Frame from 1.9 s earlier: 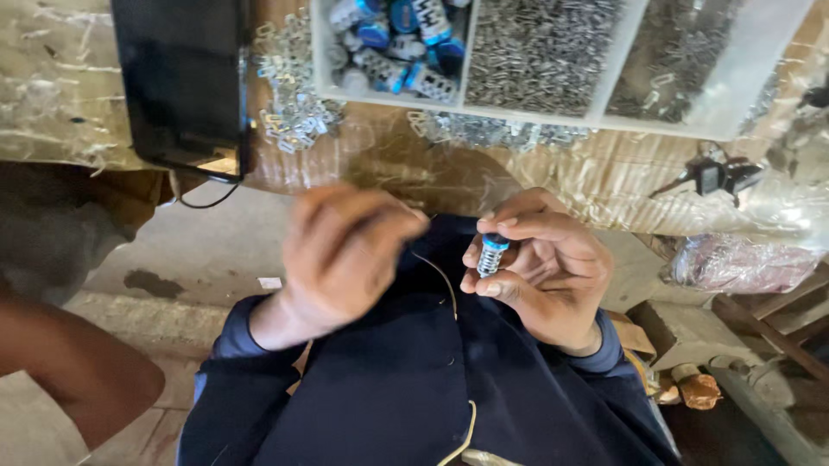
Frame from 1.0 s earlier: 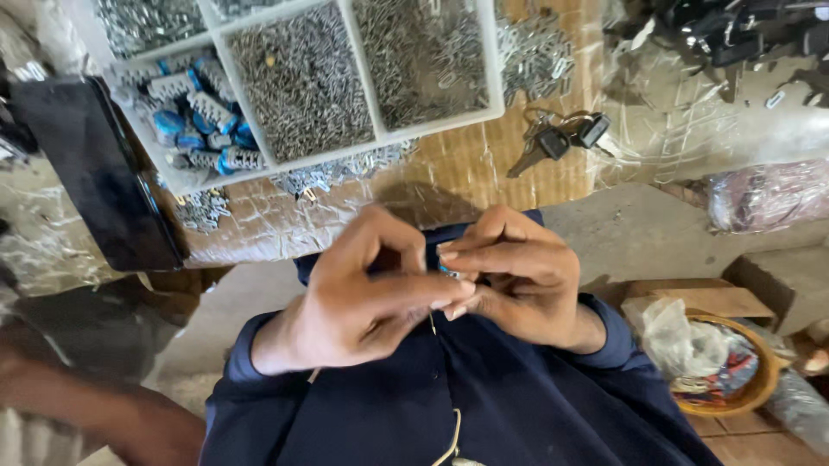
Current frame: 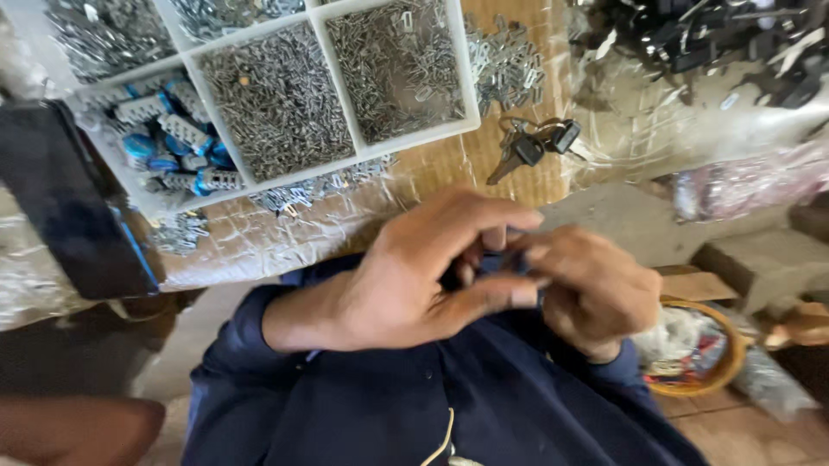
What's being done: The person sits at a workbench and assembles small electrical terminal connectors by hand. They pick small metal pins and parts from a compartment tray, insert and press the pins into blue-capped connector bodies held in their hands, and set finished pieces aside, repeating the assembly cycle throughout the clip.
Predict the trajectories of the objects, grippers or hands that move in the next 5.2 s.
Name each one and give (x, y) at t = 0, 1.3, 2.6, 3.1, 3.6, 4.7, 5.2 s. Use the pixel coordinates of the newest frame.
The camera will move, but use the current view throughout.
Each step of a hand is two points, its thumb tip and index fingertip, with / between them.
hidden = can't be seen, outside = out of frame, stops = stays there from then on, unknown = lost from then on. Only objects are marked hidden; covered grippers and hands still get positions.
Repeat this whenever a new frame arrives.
blue-capped metal lock cylinder: (508, 264) (327, 324) hidden hidden hidden hidden hidden
black-headed keys on a ring: (540, 142) (296, 358) hidden hidden hidden hidden hidden
blue-capped metal lock cylinder: hidden hidden (312, 43) (330, 44) (330, 43) (312, 82) (317, 90)
left hand: (516, 267)/(504, 214) (350, 314)/(339, 298) (293, 106)/(268, 85) (292, 91)/(270, 74) (300, 85)/(259, 62) (301, 110)/(270, 89) (303, 105)/(264, 90)
right hand: (539, 258)/(541, 242) (409, 270)/(409, 256) (337, 31)/(294, 3) (346, 43)/(321, 8) (339, 63)/outside (329, 100)/(308, 54) (331, 104)/(314, 70)

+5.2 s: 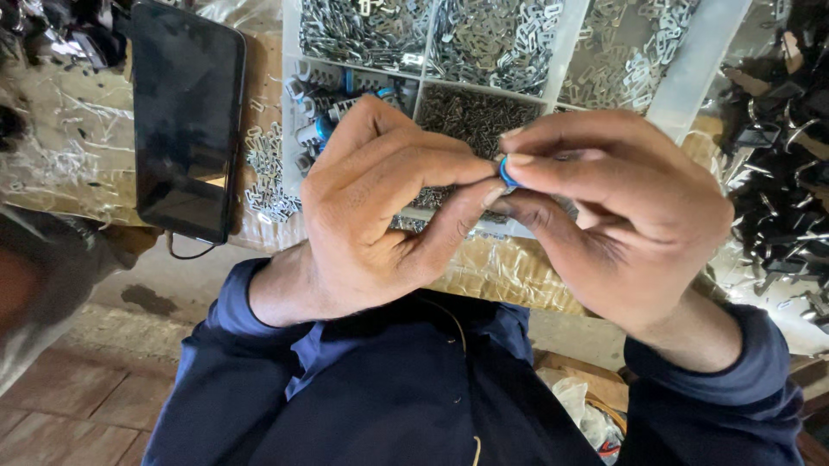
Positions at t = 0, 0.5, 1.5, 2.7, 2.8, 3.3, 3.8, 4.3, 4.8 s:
blue-capped metal lock cylinder: (508, 173) (535, 139) (510, 162) (495, 171) (485, 175) (533, 136) (513, 174) (512, 176) (509, 169)
left hand: (500, 188)/(483, 166) (474, 160)/(456, 147) (481, 171)/(477, 151) (478, 183)/(455, 162) (478, 186)/(453, 170) (484, 168)/(473, 146) (489, 178)/(474, 164) (475, 186)/(467, 174) (491, 187)/(474, 166)
right hand: (508, 187)/(521, 162) (528, 170)/(556, 108) (518, 182)/(534, 135) (507, 170)/(502, 161) (505, 170)/(490, 167) (535, 169)/(559, 111) (519, 187)/(533, 147) (516, 176)/(532, 150) (533, 160)/(534, 142)

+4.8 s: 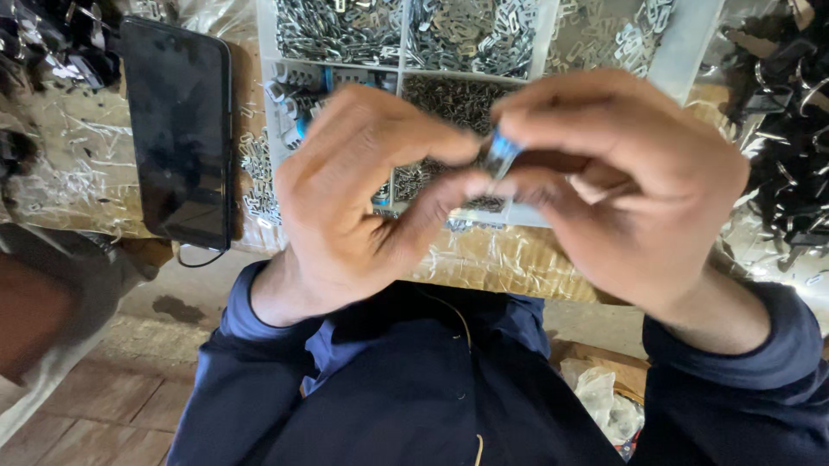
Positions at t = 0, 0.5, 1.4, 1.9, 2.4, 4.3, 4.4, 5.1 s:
blue-capped metal lock cylinder: (501, 153) (515, 150) (515, 148) (508, 162) (509, 161) (569, 367) (561, 344) (786, 355)
left hand: (483, 172)/(462, 151) (491, 171)/(477, 150) (479, 154)/(466, 144) (474, 173)/(443, 165) (473, 170)/(436, 145) (780, 190)/outside (723, 218)/(791, 195) (636, 294)/(668, 282)
right hand: (527, 141)/(525, 122) (518, 162)/(535, 121) (524, 158)/(537, 114) (510, 166)/(523, 133) (505, 168)/(520, 140) (552, 376)/(589, 357) (545, 358)/(580, 336) (750, 346)/outside

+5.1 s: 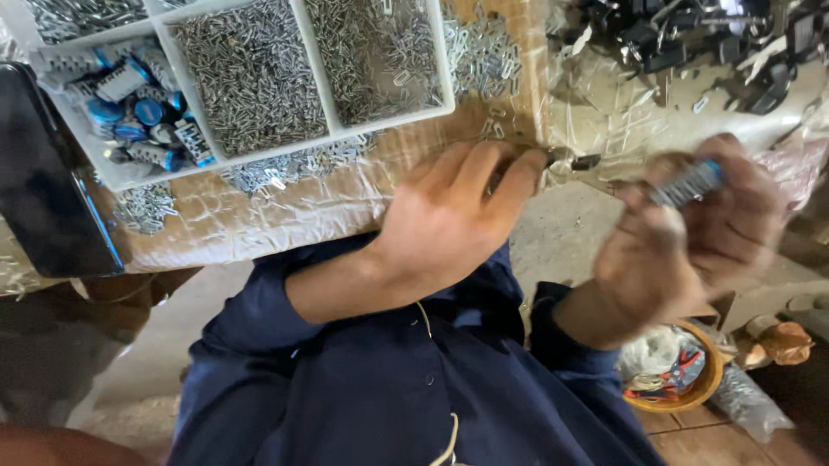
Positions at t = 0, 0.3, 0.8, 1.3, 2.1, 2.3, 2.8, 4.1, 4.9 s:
blue-capped metal lock cylinder: (686, 184) (605, 115) (603, 129) (623, 181) (360, 274) (360, 281) (360, 264) (380, 271) (386, 268)
black-headed keys on a ring: (560, 163) (532, 148) stops
left hand: (520, 176)/(536, 149) (492, 165)/(512, 123) (438, 201)/(465, 145) (377, 249)/(396, 210) (235, 253)/(178, 224) (258, 254)/(201, 215) (273, 299)/(249, 295) (314, 272)/(314, 240) (360, 266)/(335, 260)
right hand: (657, 191)/(727, 161) (588, 135)/(635, 105) (582, 152)/(628, 118) (604, 199)/(660, 156) (362, 300)/(355, 257) (362, 296)/(353, 263) (365, 289)/(360, 238) (384, 295)/(374, 250) (386, 293)/(384, 247)

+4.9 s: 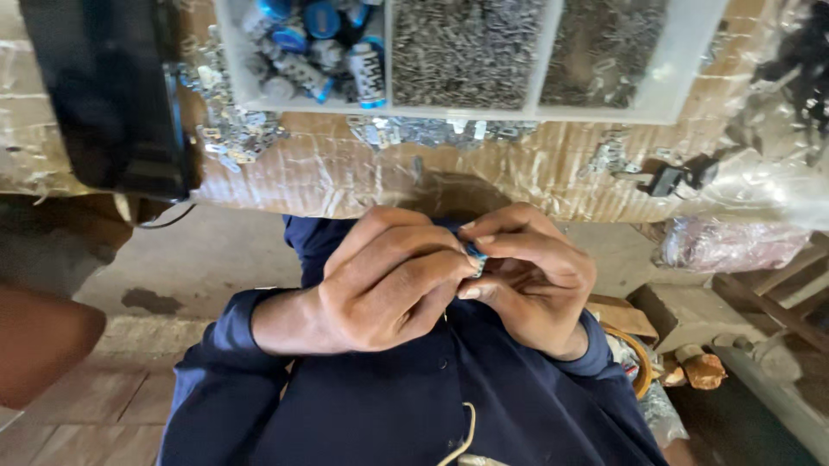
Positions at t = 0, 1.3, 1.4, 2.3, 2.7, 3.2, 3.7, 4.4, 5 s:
blue-capped metal lock cylinder: (474, 259) (479, 277) (486, 275) (501, 297) (555, 272) (480, 258) (491, 267) (518, 263) (593, 272)
left hand: (466, 255)/(464, 250) (390, 225)/(397, 220) (385, 254)/(387, 241) (505, 304)/(517, 278) (509, 222)/(543, 204) (465, 285)/(480, 277) (434, 211)/(441, 163) (518, 286)/(521, 269) (524, 222)/(576, 194)
right hand: (465, 283)/(479, 237) (484, 292)/(487, 257) (489, 294)/(493, 259) (515, 305)/(509, 276) (551, 290)/(566, 252) (473, 285)/(486, 246) (487, 283)/(502, 246) (512, 289)/(526, 243) (585, 295)/(608, 259)

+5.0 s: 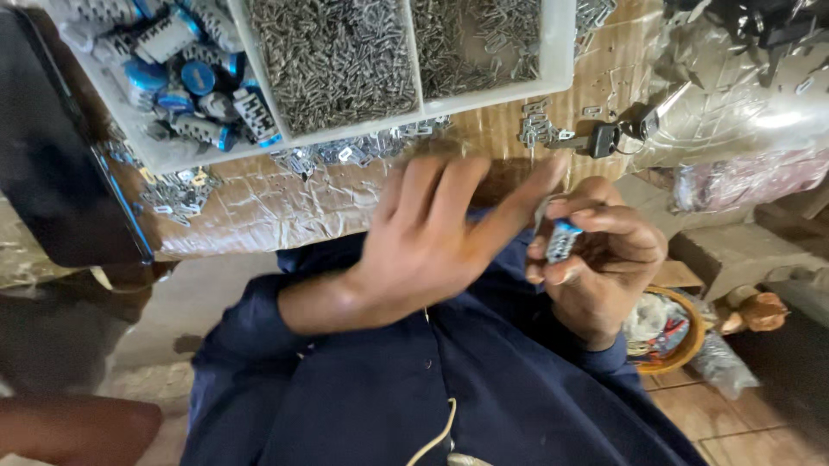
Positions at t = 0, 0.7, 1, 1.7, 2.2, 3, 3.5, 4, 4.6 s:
blue-capped metal lock cylinder: (561, 242) (560, 235) (493, 252) (430, 259) (457, 287) (619, 218) (694, 214) (459, 231) hidden
black-headed keys on a ring: (619, 135) (619, 135) (619, 135) (619, 135) (619, 135) (619, 135) (655, 111) (388, 268) hidden
left hand: (478, 207)/(518, 169) (440, 207)/(448, 195) (473, 290)/(473, 284) (418, 276)/(409, 275) (429, 303)/(431, 248) (435, 241)/(450, 217) (615, 141)/(612, 100) (411, 265)/(391, 250) (216, 71)/outside
right hand: (556, 267)/(573, 226) (560, 254)/(572, 214) (499, 274)/(503, 231) (433, 280)/(434, 239) (465, 309)/(461, 258) (631, 235)/(633, 207) (699, 232)/(715, 216) (474, 234)/(468, 216) (506, 126)/(512, 65)

